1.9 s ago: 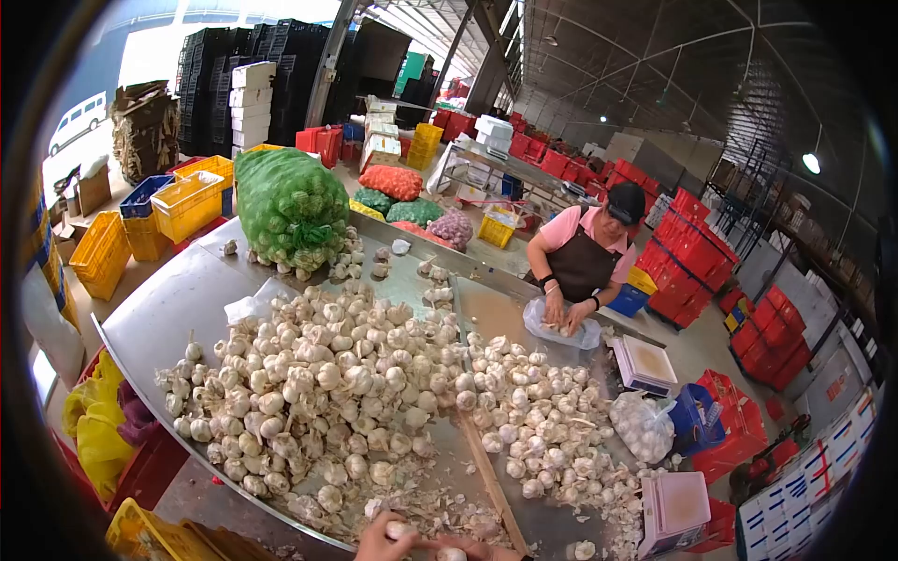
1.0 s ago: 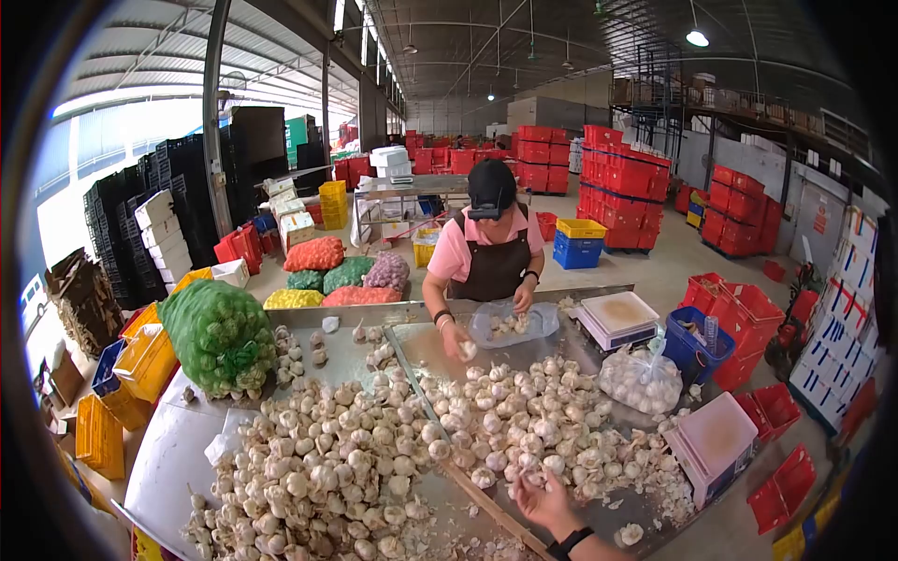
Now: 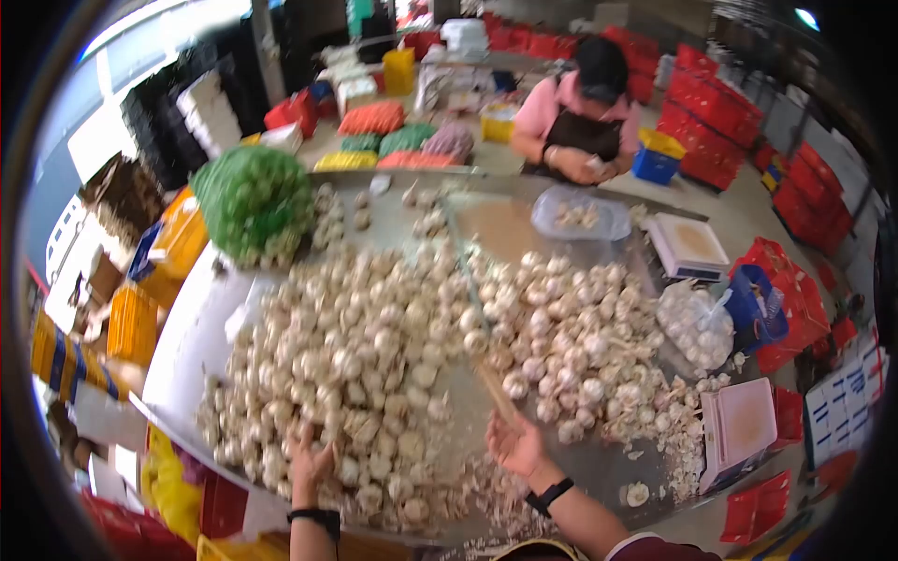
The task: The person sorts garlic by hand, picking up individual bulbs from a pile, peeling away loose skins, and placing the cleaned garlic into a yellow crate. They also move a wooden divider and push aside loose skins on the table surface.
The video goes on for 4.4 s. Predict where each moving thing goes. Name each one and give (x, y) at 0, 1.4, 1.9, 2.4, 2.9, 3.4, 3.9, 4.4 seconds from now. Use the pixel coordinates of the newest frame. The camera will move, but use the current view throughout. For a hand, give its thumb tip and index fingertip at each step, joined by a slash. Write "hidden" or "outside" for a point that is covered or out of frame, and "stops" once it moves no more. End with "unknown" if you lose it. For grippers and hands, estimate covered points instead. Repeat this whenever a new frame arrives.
garlic bulb: hidden (379, 509) (465, 490) (454, 484) hidden hidden hidden hidden
garlic bulb: hidden hidden hidden hidden hidden hidden (354, 493) (412, 522)
left hand: (334, 445)/(311, 422) (342, 488)/(375, 483) (420, 453)/(413, 444) (462, 501)/(452, 470) outside (376, 479)/(361, 472) (336, 486)/(350, 472) (414, 525)/(410, 502)
right hand: (518, 411)/(498, 411) (461, 487)/(442, 494) (464, 497)/(455, 475) (455, 504)/(446, 459) (450, 485)/(444, 450) (458, 510)/(446, 489) (454, 509)/(444, 490) (430, 504)/(416, 508)

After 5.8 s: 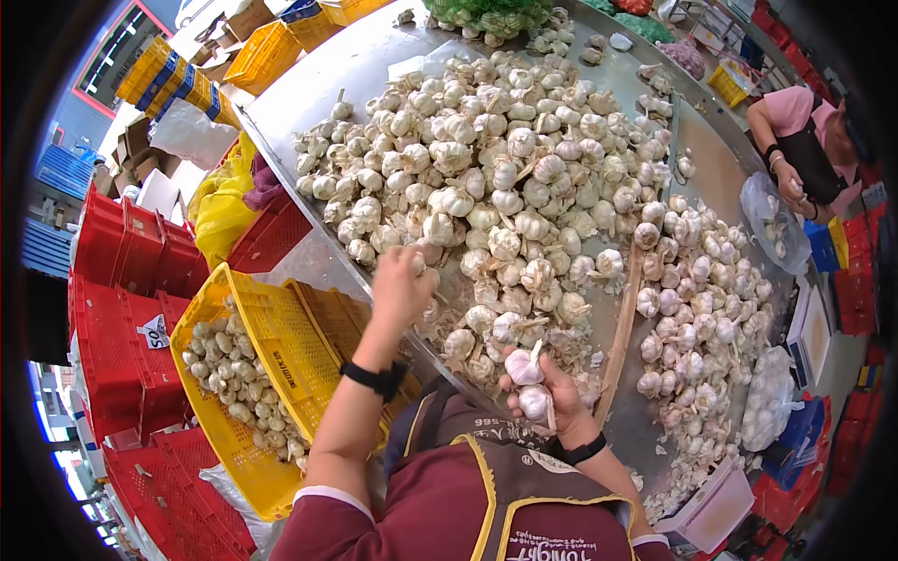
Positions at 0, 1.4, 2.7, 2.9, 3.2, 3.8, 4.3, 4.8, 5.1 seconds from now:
garlic bulb: (535, 403) (696, 356) hidden hidden hidden hidden hidden hidden hidden
garlic bulb: (523, 367) (700, 318) hidden hidden hidden hidden hidden hidden hidden
garlic bulb: hidden (433, 279) (531, 395) (530, 388) (531, 390) (517, 387) (518, 384) (525, 382) (521, 375)
garlic bulb: (439, 229) (439, 229) (439, 229) (438, 229) (439, 260) (451, 285) (476, 286) (290, 284) hidden
left hand: (434, 277)/(423, 254) (434, 285)/(431, 260) (435, 265)/(421, 249) (439, 257)/(419, 234) (435, 263)/(438, 249) (443, 265)/(458, 269) (476, 308)/(483, 268) (285, 305)/(286, 282) (263, 298)/(260, 289)
right hand: (546, 352)/(506, 352) (721, 355)/(695, 311) (533, 370)/(521, 372) (533, 368)/(521, 359) (535, 375)/(523, 357) (518, 367)/(498, 357) (520, 362)/(499, 354) (529, 358)/(510, 352) (526, 352)/(506, 346)

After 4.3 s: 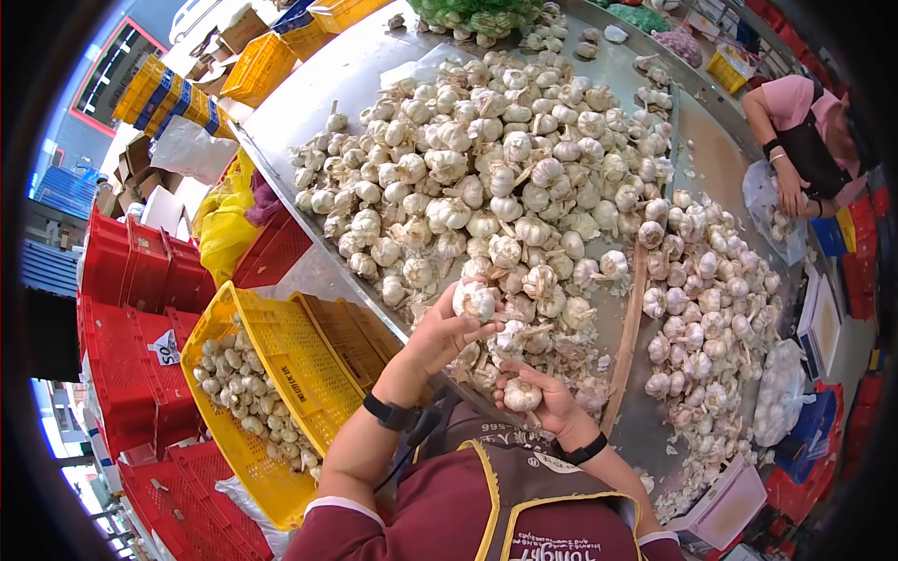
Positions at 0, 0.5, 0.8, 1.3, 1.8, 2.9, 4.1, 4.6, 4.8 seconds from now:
garlic bulb: (522, 394) (529, 392) (525, 385) (544, 394) (528, 379) (549, 401) hidden hidden hidden
garlic bulb: (474, 300) (291, 305) hidden hidden hidden hidden hidden hidden hidden
garlic bulb: hidden hidden hidden hidden (444, 277) (545, 367) hidden hidden hidden
garlic bulb: hidden hidden hidden hidden hidden hidden (529, 234) (565, 365) (557, 378)
left hand: (476, 322)/(481, 280) (287, 325)/(288, 301) (267, 317)/(264, 308) (398, 252)/(392, 237) (451, 283)/(456, 260) (440, 239)/(475, 245) (547, 249)/(530, 242) (485, 234)/(483, 209) (491, 233)/(479, 214)
right hand: (523, 372)/(502, 365) (532, 368)/(513, 362) (529, 362)/(509, 357) (550, 371)/(531, 363) (530, 353)/(507, 349) (571, 353)/(519, 359) (636, 323)/(610, 308) (578, 343)/(560, 341) (569, 357)/(551, 354)

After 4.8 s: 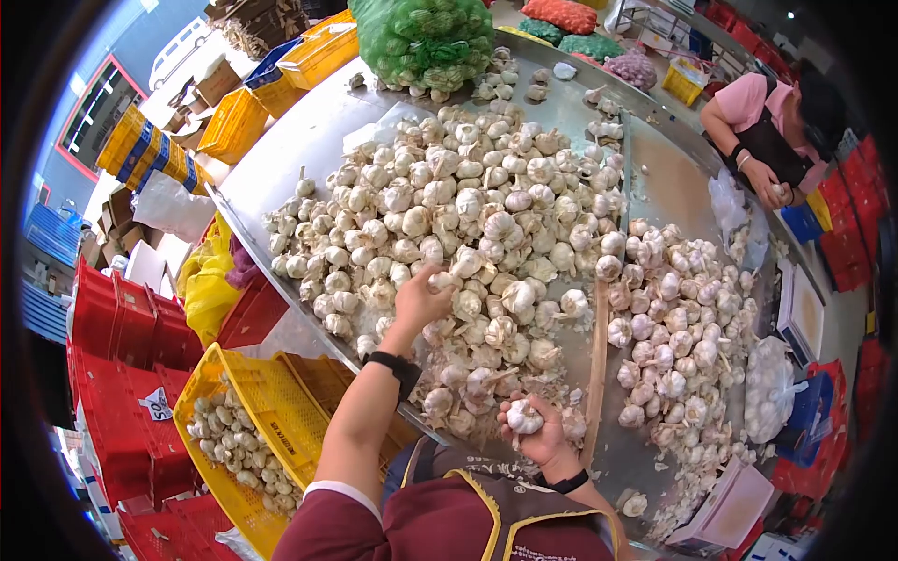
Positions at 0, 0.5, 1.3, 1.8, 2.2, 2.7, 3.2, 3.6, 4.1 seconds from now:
garlic bulb: (525, 417) (522, 411) (517, 425) (516, 415) (484, 431) (563, 418) hidden hidden hidden
garlic bulb: (442, 282) (352, 312) hidden hidden hidden hidden hidden hidden hidden
garlic bulb: hidden hidden (466, 301) (405, 329) (355, 370) (564, 385) hidden hidden hidden
left hand: (451, 289)/(439, 271) (330, 319)/(346, 306) (479, 313)/(451, 296) (386, 304)/(409, 308) (314, 341)/(361, 352) (481, 375)/(475, 350) (482, 337)/(474, 315) (214, 415)/(216, 408) (450, 263)/(422, 246)
right hand: (534, 396)/(517, 395) (531, 390)/(513, 390) (523, 404)/(504, 404) (520, 391)/(504, 394) (484, 413)/(467, 402) (594, 377)/(561, 372) (636, 374)/(617, 359) (603, 352)/(586, 340) (588, 377)/(571, 368)

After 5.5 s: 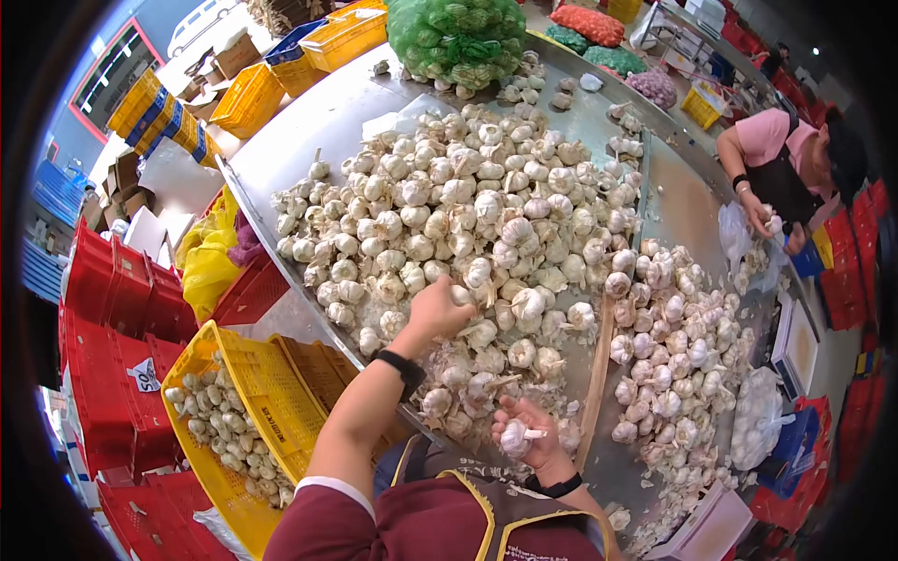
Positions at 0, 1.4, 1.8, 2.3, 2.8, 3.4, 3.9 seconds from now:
garlic bulb: (516, 439) (505, 446) (650, 411) hidden hidden hidden hidden
garlic bulb: (459, 296) (505, 397) (651, 374) hidden hidden hidden hidden
garlic bulb: hidden hidden (533, 306) (533, 304) (542, 359) (567, 407) hidden
left hand: (468, 309)/(452, 286) (513, 410)/(530, 375) (540, 326)/(525, 297) (535, 309)/(534, 293) (545, 357)/(556, 340) (549, 410)/(570, 365) (513, 334)/(501, 307)
right hand: (527, 398)/(502, 398) (533, 392)/(484, 392) (691, 397)/(663, 361) (609, 394)/(592, 380) (575, 392)/(547, 380) (599, 392)/(565, 383) (627, 360)/(615, 346)

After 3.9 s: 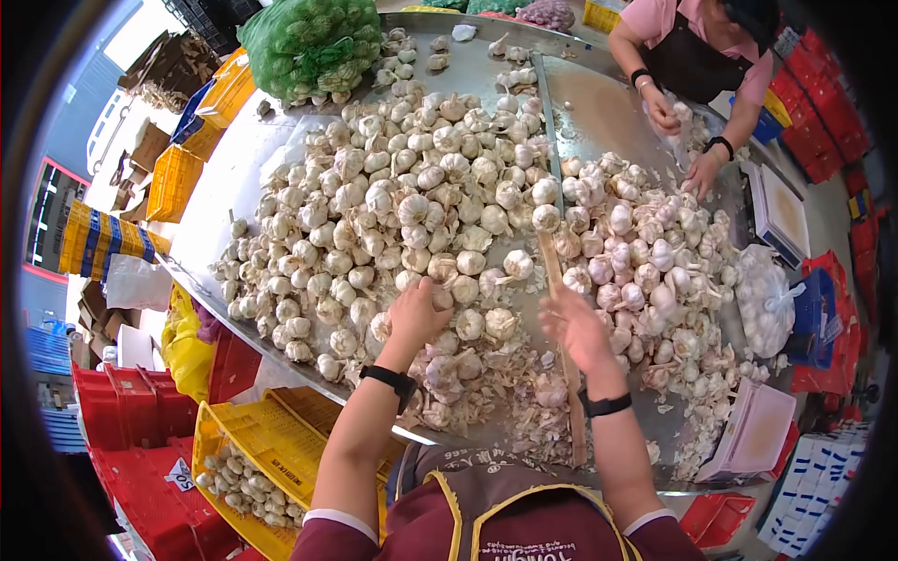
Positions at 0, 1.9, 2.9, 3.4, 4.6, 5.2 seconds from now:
garlic bulb: (441, 299) (505, 291) (463, 420) (475, 419) hidden hidden
garlic bulb: hidden (484, 262) (439, 388) (461, 386) hidden hidden
garlic bulb: hidden (360, 390) (363, 410) (429, 414) hidden hidden
garlic bulb: hidden hidden hidden hidden (392, 321) (438, 369)
left hand: (451, 310)/(429, 288) (370, 396)/(371, 375) (352, 407)/(370, 389) (433, 414)/(430, 388) (408, 318)/(406, 309) (448, 364)/(453, 361)
right hand: (574, 295)/(558, 285) (492, 267)/(480, 270) (460, 376)/(425, 384) (484, 366)/(442, 385) (513, 345)/(490, 340) (476, 371)/(447, 374)

